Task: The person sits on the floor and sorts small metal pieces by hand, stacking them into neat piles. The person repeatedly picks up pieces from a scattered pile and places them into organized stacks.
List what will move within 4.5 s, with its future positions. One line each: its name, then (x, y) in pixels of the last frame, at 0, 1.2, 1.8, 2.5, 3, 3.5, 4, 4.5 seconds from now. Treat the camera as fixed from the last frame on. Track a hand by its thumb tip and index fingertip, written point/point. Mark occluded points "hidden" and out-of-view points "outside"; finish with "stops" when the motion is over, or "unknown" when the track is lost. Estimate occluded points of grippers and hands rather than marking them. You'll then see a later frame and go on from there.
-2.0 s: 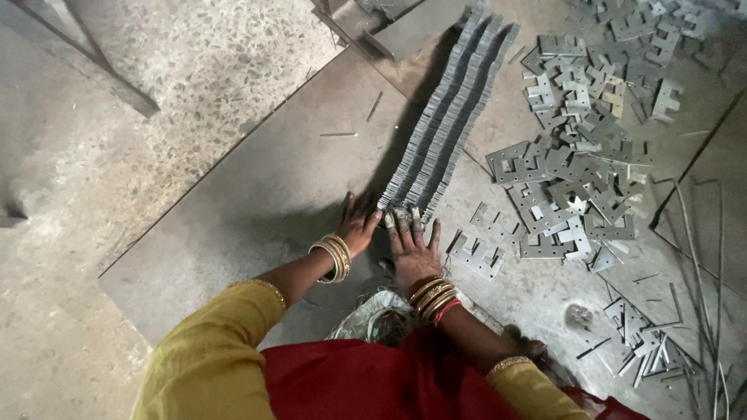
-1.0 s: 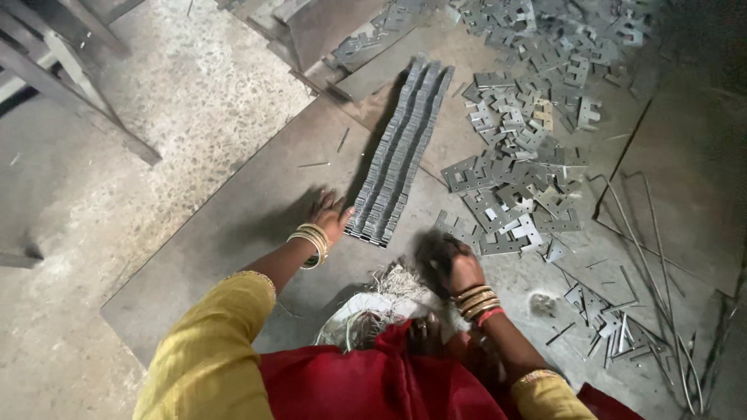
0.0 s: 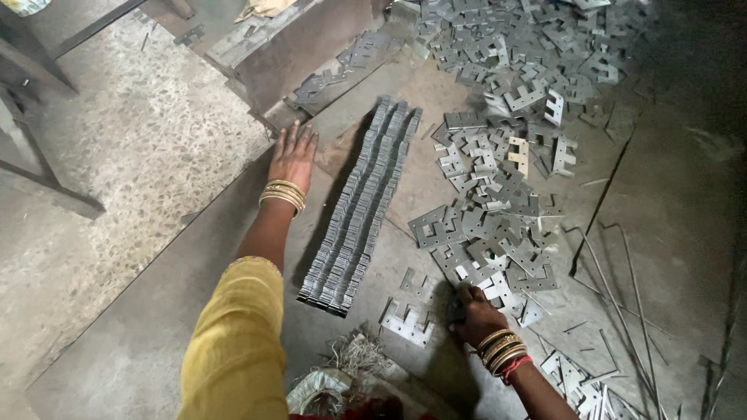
long flat metal strip with bent ends: (354, 100) (344, 147) (355, 125) (372, 100) (371, 194) (370, 199) (370, 195) (367, 202)
left hand: (308, 154)/(315, 130) (299, 226)/(306, 222) (310, 196)/(317, 186) (319, 253)/(337, 244) (323, 284)/(345, 277) (328, 298)/(353, 286) (375, 311)/(378, 286) (445, 234)/(449, 230)
right hand: (454, 329)/(458, 287) (465, 327)/(472, 289) (467, 321)/(476, 283) (462, 324)/(474, 285) (462, 327)/(474, 287) (461, 326)/(474, 289) (504, 254)/(515, 240) (496, 249)/(507, 225)

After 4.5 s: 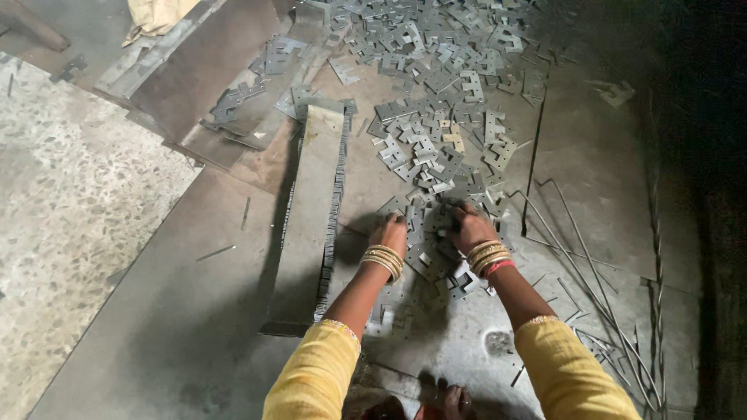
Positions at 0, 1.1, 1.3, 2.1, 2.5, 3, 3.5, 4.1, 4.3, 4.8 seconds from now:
bunch of E-shaped metal plates: hidden hidden (411, 244) (395, 241) (390, 251) (399, 264) (404, 258) stops
left hand: (398, 232)/(401, 226) (391, 236)/(387, 242) (381, 228)/(384, 253) (367, 225)/(396, 224) (391, 240)/(388, 233) (394, 243)/(395, 246) (409, 249)/(404, 235) (411, 249)/(408, 238) (410, 245)/(412, 239) (400, 239)/(414, 238)
right hand: (448, 235)/(454, 211) (464, 247)/(460, 237) (448, 234)/(441, 223) (422, 279)/(420, 264) (447, 247)/(444, 231) (455, 235)/(469, 208) (469, 246)/(474, 243) (487, 240)/(481, 217) (483, 236)/(484, 226) (470, 242)/(458, 221)

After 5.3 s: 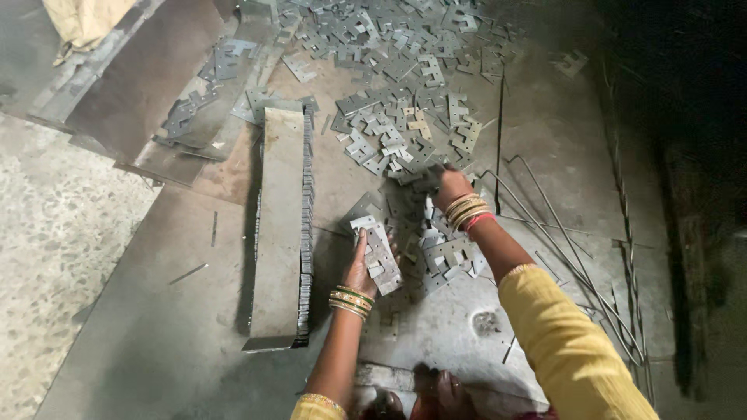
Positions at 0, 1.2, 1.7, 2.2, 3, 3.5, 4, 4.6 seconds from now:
left hand: (360, 232)/(379, 231) (347, 231)/(380, 231) (334, 232)/(373, 232) (341, 230)/(376, 234) (345, 230)/(383, 240) (363, 234)/(385, 245) (366, 242)/(379, 244) (367, 243)/(375, 243)
right hand: (434, 193)/(428, 173) (427, 237)/(429, 219) (431, 236)/(409, 213) (402, 249)/(412, 214) (449, 191)/(456, 174) (433, 222)/(441, 209) (448, 240)/(455, 231) (441, 236)/(461, 231)

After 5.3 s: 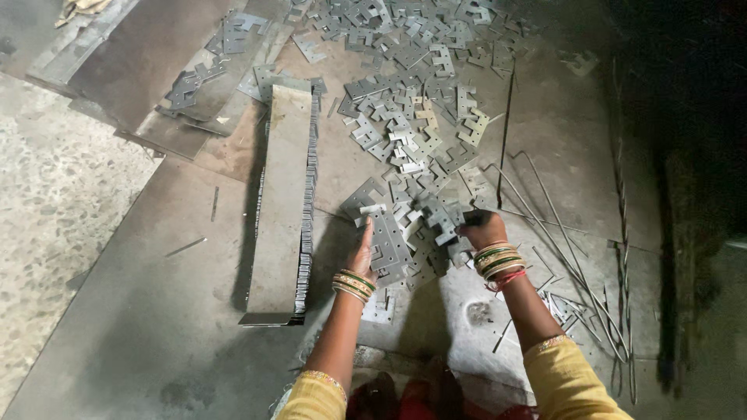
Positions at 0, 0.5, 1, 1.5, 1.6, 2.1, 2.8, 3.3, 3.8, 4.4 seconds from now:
left hand: (367, 223)/(382, 226) (365, 219)/(372, 225) (358, 214)/(392, 224) (359, 216)/(387, 222) (361, 217)/(387, 222) (369, 226)/(384, 228) (354, 222)/(377, 226) (365, 225)/(386, 232) (382, 230)/(393, 236) (383, 231)/(392, 231)
right hand: (458, 228)/(464, 218) (417, 246)/(414, 237) (448, 222)/(450, 201) (457, 227)/(470, 214) (455, 229)/(471, 213) (437, 214)/(442, 205) (443, 218)/(464, 209) (432, 220)/(425, 202) (431, 224)/(433, 212) (465, 255)/(456, 245)

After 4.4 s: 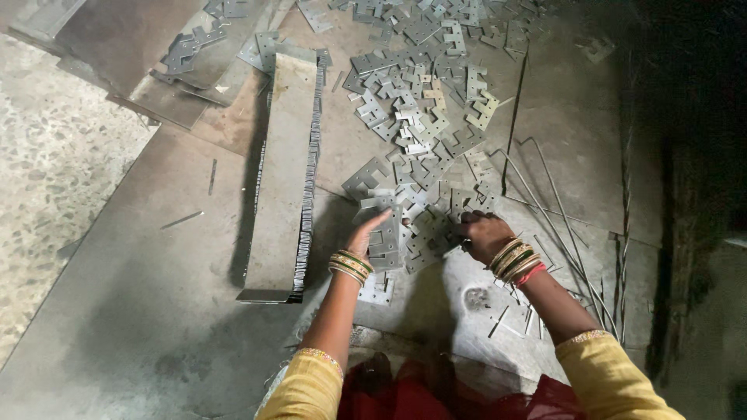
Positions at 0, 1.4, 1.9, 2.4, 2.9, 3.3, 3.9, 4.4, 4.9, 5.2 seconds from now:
left hand: (385, 212)/(395, 213) (361, 202)/(379, 208) (368, 204)/(378, 209) (379, 210)/(390, 210) (378, 207)/(391, 208) (371, 204)/(382, 207) (385, 208)/(398, 214) (392, 209)/(403, 217) (394, 217)/(403, 218) (394, 216)/(402, 220)
right hand: (467, 240)/(458, 229) (421, 204)/(415, 189) (408, 221)/(409, 197) (440, 220)/(452, 206) (430, 241)/(447, 215) (423, 234)/(424, 218) (478, 212)/(494, 206) (461, 208)/(466, 200) (485, 224)/(501, 215) (462, 214)/(462, 202)

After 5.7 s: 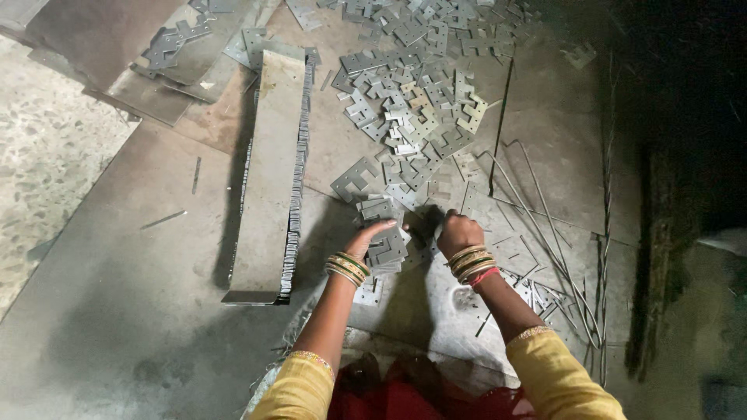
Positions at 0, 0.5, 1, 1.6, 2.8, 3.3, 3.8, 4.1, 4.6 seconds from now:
bunch of E-shaped metal plates: (384, 234) (379, 234) (381, 231) (376, 232) (338, 213) (278, 220) (263, 227) (256, 220) (254, 215)
left hand: (390, 220)/(400, 225) (382, 215)/(391, 220) (379, 210)/(389, 218) (374, 214)/(382, 217) (346, 205)/(353, 196) (264, 246)/(273, 195) (251, 206)/(244, 203) (208, 180)/(229, 178) (207, 175)/(242, 181)
right hand: (447, 227)/(452, 219) (463, 205)/(490, 200) (447, 226)/(437, 200) (442, 220)/(451, 212) (370, 216)/(371, 208) (270, 246)/(297, 183) (286, 243)/(286, 187) (271, 245)/(273, 185) (256, 251)/(286, 180)

